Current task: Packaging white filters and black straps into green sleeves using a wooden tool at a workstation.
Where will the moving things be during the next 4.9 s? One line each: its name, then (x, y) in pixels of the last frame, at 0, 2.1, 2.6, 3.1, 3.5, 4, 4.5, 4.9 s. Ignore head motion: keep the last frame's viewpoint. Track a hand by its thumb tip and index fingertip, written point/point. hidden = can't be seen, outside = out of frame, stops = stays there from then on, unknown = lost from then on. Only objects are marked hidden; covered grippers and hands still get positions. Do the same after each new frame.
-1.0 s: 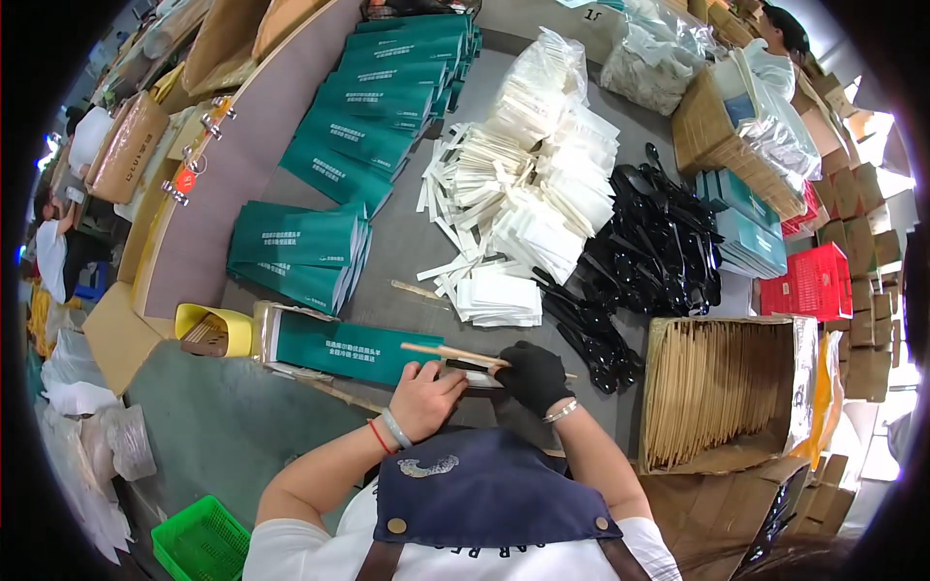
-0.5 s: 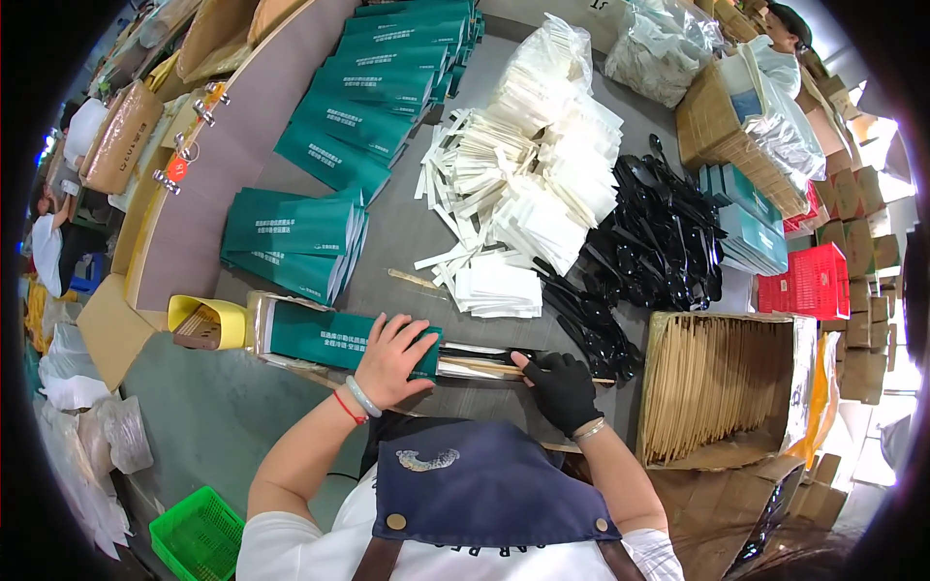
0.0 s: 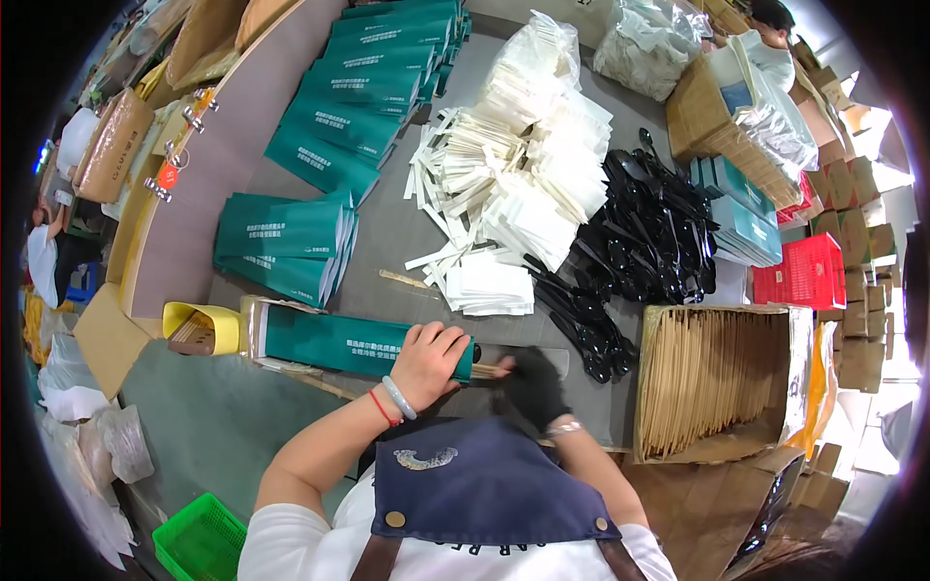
metal guide blade: (501, 360) (512, 345) (471, 370) (486, 368) stops
green paper sleeve: hidden (336, 338) (334, 344) (365, 352) stops
pair of wooden chopsticks: hidden hidden hidden hidden hidden (731, 366) (549, 284) (522, 272)
left hand: (454, 383)/(467, 341) (433, 356)/(428, 316) (430, 360)/(395, 307) (406, 267)/(406, 251) (391, 278)/(392, 275) (448, 294)/(447, 289) (456, 285)/(463, 259) (453, 297)/(453, 283)
right hand: (496, 378)/(501, 369) (523, 385)/(547, 350) (498, 398)/(510, 358) (572, 362)/(588, 348) (681, 401)/(687, 399) (690, 399)/(691, 389) (573, 321)/(580, 312) (541, 308)/(559, 293)

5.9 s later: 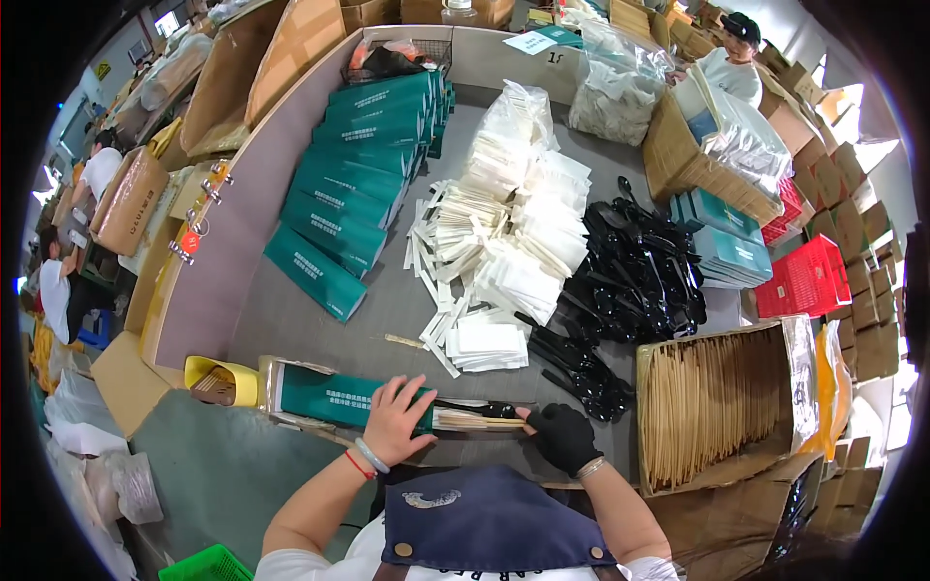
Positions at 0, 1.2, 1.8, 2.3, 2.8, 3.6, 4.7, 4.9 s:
metal guide blade: (487, 417) (506, 403) (464, 422) (491, 419) stops
green paper sleeve: (349, 401) (335, 342) (308, 285) stops
green paper sleeve: hidden (385, 408) (347, 403) (357, 403) stops
pair of wooden chopsticks: hidden hidden hidden hidden hidden (546, 357) (470, 410) (523, 378)
black plastic spoon: hidden hidden hidden hidden (565, 394) (559, 387) (471, 406) (500, 420)
white folded napkin: hidden hidden hidden hidden (480, 339) (482, 420) (479, 426) (491, 422)
left hand: (432, 439)/(434, 398) (405, 368)/(418, 358) (437, 419)/(403, 368) (432, 369)/(432, 368) (464, 350)/(460, 333) (459, 423)/(463, 401) (454, 446)/(466, 426) (466, 447)/(479, 424)
right hand: (527, 430)/(520, 413) (529, 433)/(547, 398) (480, 446)/(492, 412) (692, 409)/(699, 408) (701, 430)/(705, 428) (564, 379)/(572, 369) (497, 421)/(502, 408) (528, 390)/(534, 381)

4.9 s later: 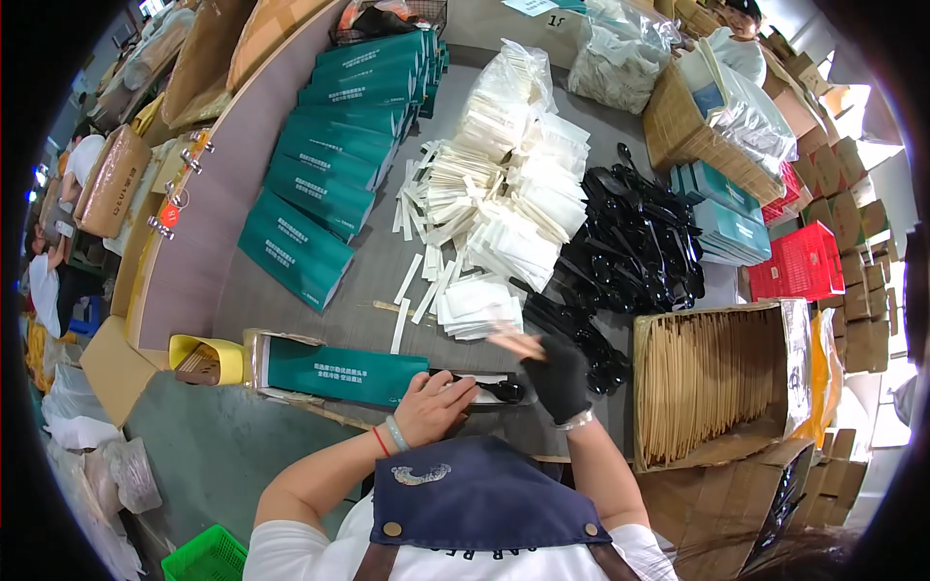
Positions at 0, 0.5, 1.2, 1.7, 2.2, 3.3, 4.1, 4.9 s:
metal guide blade: (491, 392) (491, 392) (491, 392) (483, 370) (480, 385) (485, 391) stops
green paper sleeve: (346, 373) (337, 372) (369, 377) (317, 328) (289, 273) stops
green paper sleeve: hidden hidden hidden (381, 390) (337, 373) stops
pair of wooden chopsticks: (519, 344) (484, 377) (471, 397) hidden hidden hidden hidden hidden
pair of wooden chopsticks: hidden hidden hidden hidden hidden hidden (566, 292) (601, 305)
white folded napkin: (485, 389) (451, 389) hidden hidden hidden hidden hidden hidden
white folded napkin: hidden hidden hidden hidden hidden (471, 304) (479, 304) (468, 386)
white toothpick packet: (400, 325) (400, 325) (400, 325) (400, 325) (400, 325) (401, 302) hidden hidden
left hand: (459, 416)/(473, 391) (428, 410)/(430, 368) (458, 410)/(477, 374) (409, 361)/(421, 352) (429, 385)/(391, 333) (393, 318)/(388, 318) (461, 332)/(457, 326) (446, 405)/(453, 395)
right hand: (524, 356)/(530, 347) (524, 395)/(524, 373) (477, 403)/(486, 390) (517, 399)/(541, 362) (511, 416)/(528, 377) (682, 408)/(691, 408) (576, 330)/(587, 323) (581, 346)/(589, 349)

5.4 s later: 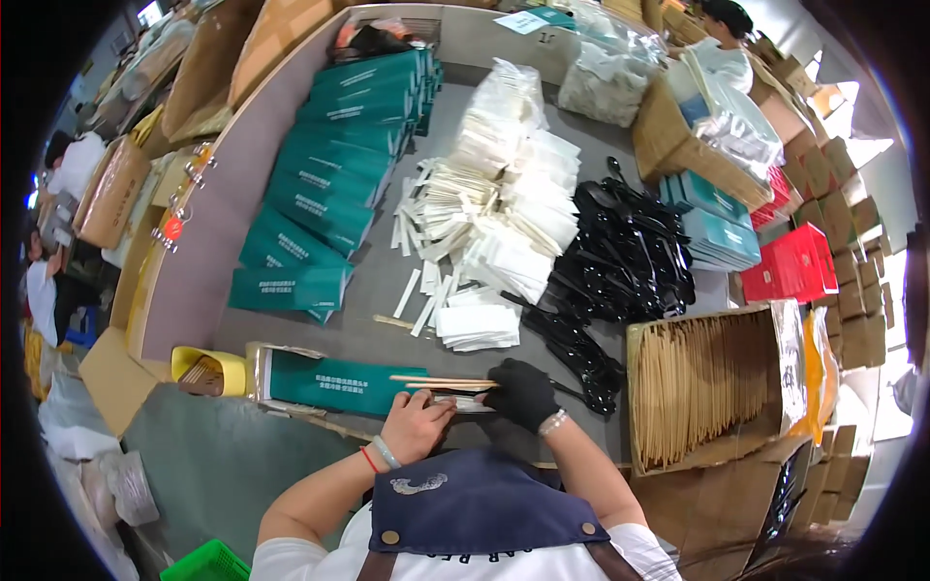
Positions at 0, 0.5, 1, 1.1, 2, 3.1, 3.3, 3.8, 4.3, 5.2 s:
metal guide blade: (474, 402) (474, 402) (480, 397) (479, 403) (452, 397) (477, 400) stops
green paper sleeve: (343, 383) (352, 385) (368, 388) (357, 390) (281, 310) stops
green paper sleeve: hidden hidden (277, 377) (277, 377) (339, 380) (344, 384) (344, 384) (344, 384) (337, 383) (361, 390)
pair of wooden chopsticks: (448, 382) (465, 406) hidden hidden hidden hidden hidden hidden hidden hidden
pair of wooden chopsticks: hidden hidden hidden hidden hidden (650, 371) (558, 372) (470, 384) (474, 397) hidden
black plastic spoon: (581, 397) (581, 397) (581, 397) (581, 397) (581, 397) (581, 397) (575, 389) (482, 389) (477, 387) hidden
white folded napkin: hidden hidden hidden hidden (482, 321) (467, 318) (467, 336) (473, 400) (451, 403) hidden
left hand: (440, 430)/(451, 409) (441, 424)/(447, 378) (448, 412)/(467, 388) (438, 415)/(455, 399) (431, 387)/(403, 344) (437, 334)/(429, 321) (444, 355)/(435, 347) (447, 424)/(452, 406) (424, 422)/(428, 389) (439, 410)/(457, 396)
right hand: (486, 400)/(492, 385) (488, 411)/(479, 397) (474, 418)/(487, 387) (486, 425)/(501, 388) (459, 414)/(468, 380) (643, 396)/(648, 390) (580, 397)/(586, 389) (509, 395)/(511, 387) (519, 407)/(512, 390) (485, 423)/(493, 382)

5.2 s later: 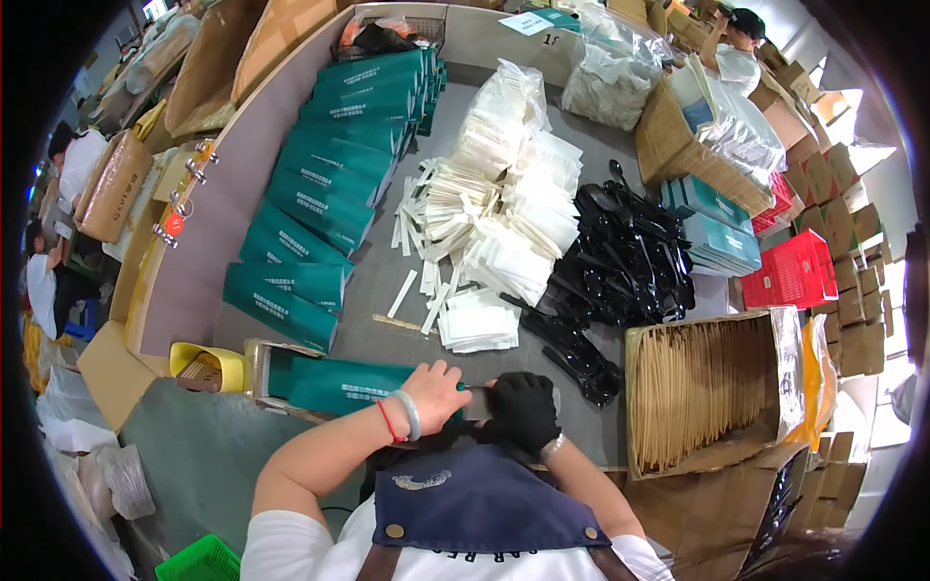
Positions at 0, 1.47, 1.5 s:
green paper sleeve: (360, 388) (280, 297) (280, 297)
left hand: (438, 410)/(456, 396) (397, 297)/(390, 295) (397, 299)/(389, 296)
right hand: (483, 423)/(492, 383) (669, 398)/(688, 397) (670, 401)/(686, 400)

